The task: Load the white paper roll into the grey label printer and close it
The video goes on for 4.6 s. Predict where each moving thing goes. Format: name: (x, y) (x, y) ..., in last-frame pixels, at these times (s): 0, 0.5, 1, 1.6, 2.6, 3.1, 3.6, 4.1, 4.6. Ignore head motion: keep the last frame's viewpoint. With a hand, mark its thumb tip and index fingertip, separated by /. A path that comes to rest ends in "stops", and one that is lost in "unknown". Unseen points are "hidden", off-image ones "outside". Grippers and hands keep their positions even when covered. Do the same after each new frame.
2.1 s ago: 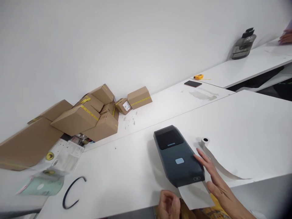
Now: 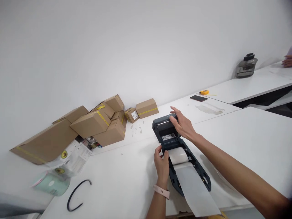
large white paper roll: (178, 156) (178, 156) (185, 148) (196, 135) (188, 140) stops
small white paper roll: (210, 153) (210, 153) (210, 153) (210, 153) (210, 153) (206, 166) (204, 163) (175, 154) (176, 160)
left hand: (164, 150)/(161, 146) (166, 152)/(162, 147) (165, 152)/(159, 146) (165, 152)/(158, 146) (166, 152)/(161, 146) (165, 152)/(162, 147) (165, 152)/(162, 147) (168, 152)/(162, 145) (182, 176)/(183, 171)

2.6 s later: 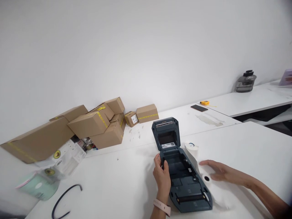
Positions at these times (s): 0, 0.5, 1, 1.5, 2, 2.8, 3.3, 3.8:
grey label printer: (178, 164) (178, 164) (178, 164) (179, 164) (178, 164) (178, 164) (182, 169) (183, 175)
small white paper roll: (207, 181) (207, 180) (209, 178) (175, 164) (176, 170) (179, 170) stops
left hand: (165, 160)/(160, 154) (165, 160)/(161, 155) (164, 161)/(161, 154) (167, 160)/(161, 153) (182, 189)/(182, 184) (188, 202)/(195, 207) (189, 212)/(197, 214) outside/(193, 216)
right hand: (210, 174)/(200, 165) (210, 187)/(201, 175) (203, 185)/(188, 175) (175, 168)/(177, 171) (179, 172)/(177, 171) (171, 147)/(170, 149) (185, 146)/(178, 148) (201, 196)/(190, 182)

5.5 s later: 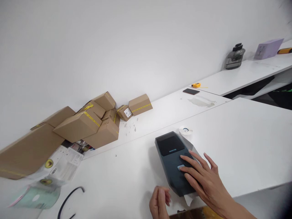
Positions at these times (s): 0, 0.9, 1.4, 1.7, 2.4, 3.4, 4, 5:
grey label printer: (177, 163) (174, 154) (174, 152) (173, 151) (173, 154) (175, 153) stops
large white paper roll: (186, 134) (186, 134) (186, 134) (186, 134) (186, 134) (187, 134) (190, 135) (170, 149)
small white paper roll: (174, 161) (174, 161) (174, 161) (173, 155) (194, 151) (200, 144) stops
left hand: (161, 187)/(171, 193) (163, 147)/(154, 140) (165, 151)/(154, 140) (163, 151)/(152, 140) (162, 150)/(152, 141) (162, 150)/(152, 141) (162, 150)/(152, 142) (162, 150)/(153, 144)
right hand: (187, 174)/(180, 169) (163, 112)/(161, 102) (175, 121)/(171, 111) (173, 149)/(173, 153) (195, 159)/(185, 150) (192, 137)/(185, 126) (195, 133)/(182, 118) (176, 157)/(160, 146)

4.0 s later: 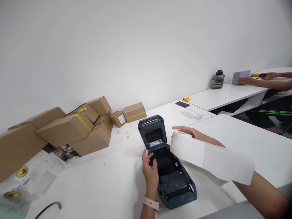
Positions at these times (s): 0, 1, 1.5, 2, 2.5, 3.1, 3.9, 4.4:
grey label printer: (166, 162) (166, 160) (166, 160) (165, 162) (165, 162) (165, 162) (164, 162) (169, 167)
large white paper roll: (181, 144) (162, 157) (162, 157) (162, 161) (172, 158) (163, 161) stops
left hand: (154, 159)/(144, 150) (153, 158)/(146, 152) (154, 159)/(147, 154) (153, 158)/(148, 153) (152, 159)/(150, 154) (152, 158)/(149, 156) (154, 158)/(151, 153) (133, 179)/(130, 169)
right hand: (185, 142)/(174, 127) (167, 166)/(152, 154) (169, 170)/(158, 160) (171, 177)/(159, 165) (189, 175)/(159, 161) (165, 178)/(153, 163) (155, 141)/(157, 144) (172, 142)/(164, 144)

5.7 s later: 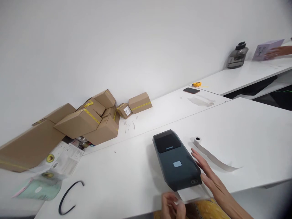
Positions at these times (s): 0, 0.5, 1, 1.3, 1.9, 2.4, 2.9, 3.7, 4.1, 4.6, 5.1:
grey label printer: (176, 159) (176, 159) (174, 159) (175, 160) (175, 154) (169, 149) stops
large white paper roll: (169, 150) (169, 150) (169, 150) (169, 150) (169, 150) (169, 150) (169, 150) (169, 150) (168, 150) (171, 152) (189, 131)
left hand: (179, 195)/(178, 194) (187, 188)/(195, 199) (157, 184)/(168, 198) (161, 175)/(157, 163) (149, 159)/(150, 148) (158, 146)/(152, 141) (158, 147)/(151, 139) (158, 147)/(148, 138) stops
right hand: (198, 169)/(191, 152) (198, 171)/(187, 158) (184, 169)/(175, 165) (190, 173)/(180, 161) (192, 154)/(179, 139) (157, 101)/(158, 94) (165, 137)/(160, 134) (157, 129)/(150, 123) (168, 158)/(162, 148) (180, 160)/(163, 151) (196, 135)/(181, 126)

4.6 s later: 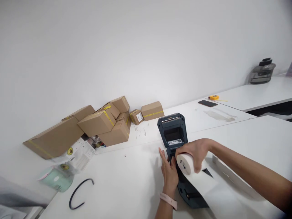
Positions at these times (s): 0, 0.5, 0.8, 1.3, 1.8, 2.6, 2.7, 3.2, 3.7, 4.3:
large white paper roll: (189, 163) (210, 144) (200, 144) (199, 147) stops
small white paper roll: (215, 158) (215, 158) (215, 158) (215, 158) (202, 160) (185, 163) (185, 163) (185, 163) (185, 167) (186, 165)
left hand: (172, 156)/(159, 149) (173, 156)/(160, 148) (173, 156)/(161, 148) (173, 156)/(163, 148) (172, 157)/(169, 151) (175, 157)/(169, 149) (175, 157)/(169, 149) (175, 157)/(172, 151) (195, 190)/(196, 181) (200, 198)/(208, 199)
right hand: (200, 174)/(179, 161) (217, 150)/(199, 138) (206, 149)/(192, 139) (223, 153)/(209, 145) unknown

